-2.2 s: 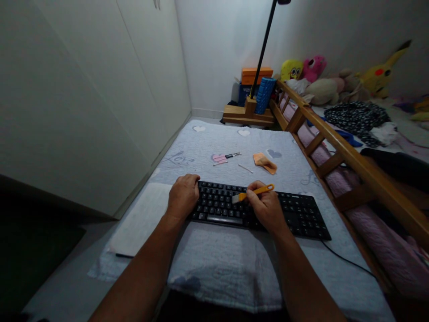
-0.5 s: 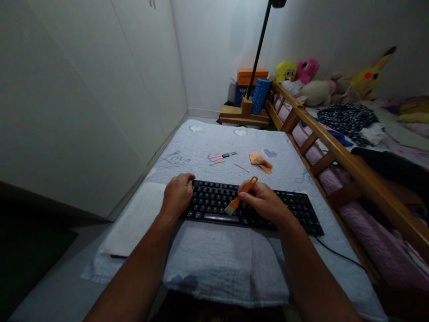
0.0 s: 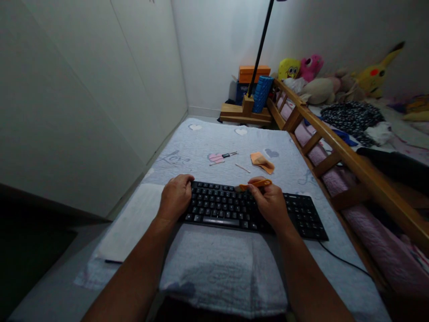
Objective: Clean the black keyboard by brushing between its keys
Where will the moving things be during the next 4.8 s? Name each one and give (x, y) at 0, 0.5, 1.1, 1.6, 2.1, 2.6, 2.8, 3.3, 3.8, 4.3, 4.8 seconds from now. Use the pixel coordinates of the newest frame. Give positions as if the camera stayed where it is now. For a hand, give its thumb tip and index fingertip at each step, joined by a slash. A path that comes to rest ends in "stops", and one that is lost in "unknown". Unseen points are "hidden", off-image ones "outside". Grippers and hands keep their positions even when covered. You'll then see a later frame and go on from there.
small orange-handled brush: (254, 185) (244, 192) (254, 190) (248, 195) (250, 191) (245, 199) (244, 205) (249, 192) (250, 203) (256, 193) (255, 197)
right hand: (250, 184)/(247, 186) (241, 191)/(234, 192) (248, 191)/(243, 192) (245, 197)/(240, 201) (246, 194)/(241, 195) (242, 200)/(236, 204) (242, 204)/(238, 210) (246, 194)/(240, 195) (247, 202)/(242, 208) (252, 194)/(244, 193) (250, 197)/(245, 200)

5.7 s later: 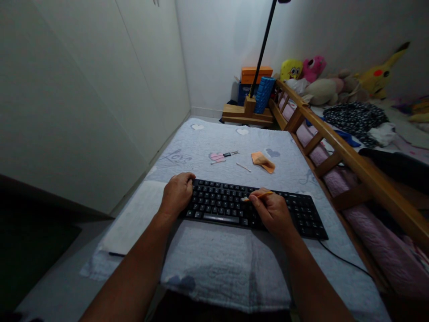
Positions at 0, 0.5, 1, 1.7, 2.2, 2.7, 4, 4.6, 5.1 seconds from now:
small orange-handled brush: (257, 197) (261, 196) (258, 201) (263, 202) (263, 197) (267, 194) (262, 194) (264, 199) (265, 193)
right hand: (252, 196)/(249, 202) (256, 195)/(250, 199) (253, 199)/(250, 208) (258, 198)/(255, 208) (257, 195)/(254, 202) (259, 192)/(254, 193) (256, 192)/(250, 190) (259, 196)/(255, 203) (258, 191)/(253, 192)

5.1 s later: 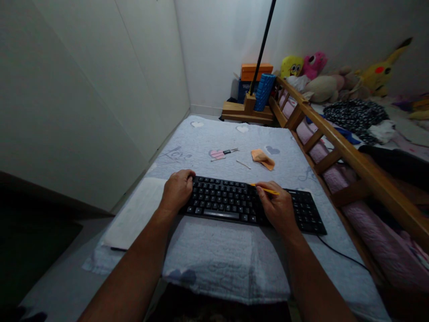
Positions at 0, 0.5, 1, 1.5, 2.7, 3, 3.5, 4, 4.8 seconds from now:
small orange-handled brush: (265, 189) (268, 193) (264, 193) (266, 197) (261, 197) (260, 195) (259, 203) (266, 205) (265, 198)
right hand: (258, 187)/(253, 189) (262, 190)/(258, 197) (259, 191)/(255, 198) (260, 190)/(257, 201) (254, 195)/(253, 201) (254, 195)/(251, 198) (253, 203)/(250, 209) (259, 205)/(259, 212) (260, 199)/(255, 200)

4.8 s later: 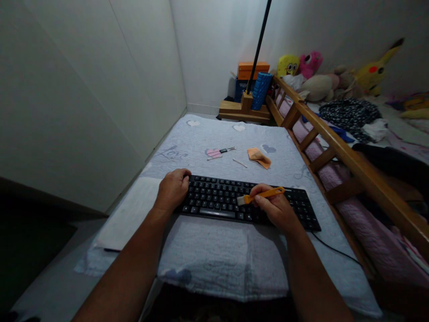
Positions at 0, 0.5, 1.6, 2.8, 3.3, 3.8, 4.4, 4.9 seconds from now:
small orange-handled brush: (261, 196) (266, 190) (268, 185) (268, 183) (270, 183) (269, 184) (278, 182) (283, 182)
right hand: (256, 197)/(251, 199) (259, 190)/(256, 191) (262, 184)/(259, 187) (265, 179)/(260, 182) (266, 179)/(262, 183) (263, 178)/(260, 182) (272, 178)/(268, 182) (278, 177)/(273, 182)

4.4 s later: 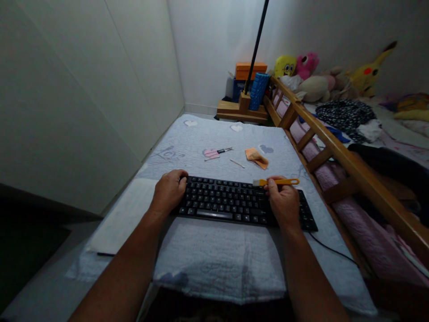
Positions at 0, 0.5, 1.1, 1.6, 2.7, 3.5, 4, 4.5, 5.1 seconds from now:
small orange-handled brush: (276, 182) (281, 182) (279, 182) (273, 183) (269, 184) (260, 187) (264, 185) (258, 190) (269, 184)
right hand: (269, 178)/(265, 182) (275, 178)/(270, 182) (274, 178)/(270, 182) (268, 179)/(264, 183) (263, 180)/(260, 185) (255, 183)/(252, 188) (260, 181)/(257, 187) (253, 186)/(252, 191) (265, 179)/(261, 185)

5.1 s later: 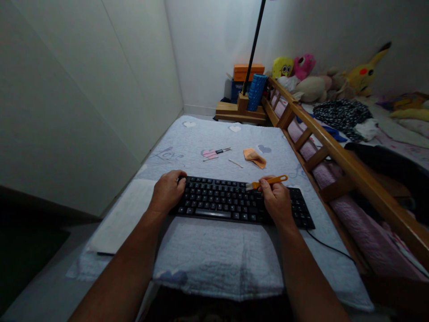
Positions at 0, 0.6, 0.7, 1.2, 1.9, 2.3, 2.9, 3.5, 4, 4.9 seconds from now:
small orange-handled brush: (266, 182) (256, 190) (260, 186) (270, 183) (275, 182) (278, 181) (282, 181) (282, 183) (283, 182) (294, 180)
right hand: (262, 178)/(259, 184) (253, 185)/(251, 191) (256, 183)/(253, 188) (264, 179)/(261, 184) (269, 177)/(265, 182) (274, 177)/(270, 181) (279, 177)/(274, 182) (280, 178)/(276, 182) (281, 178)/(277, 183) (290, 177)/(284, 179)

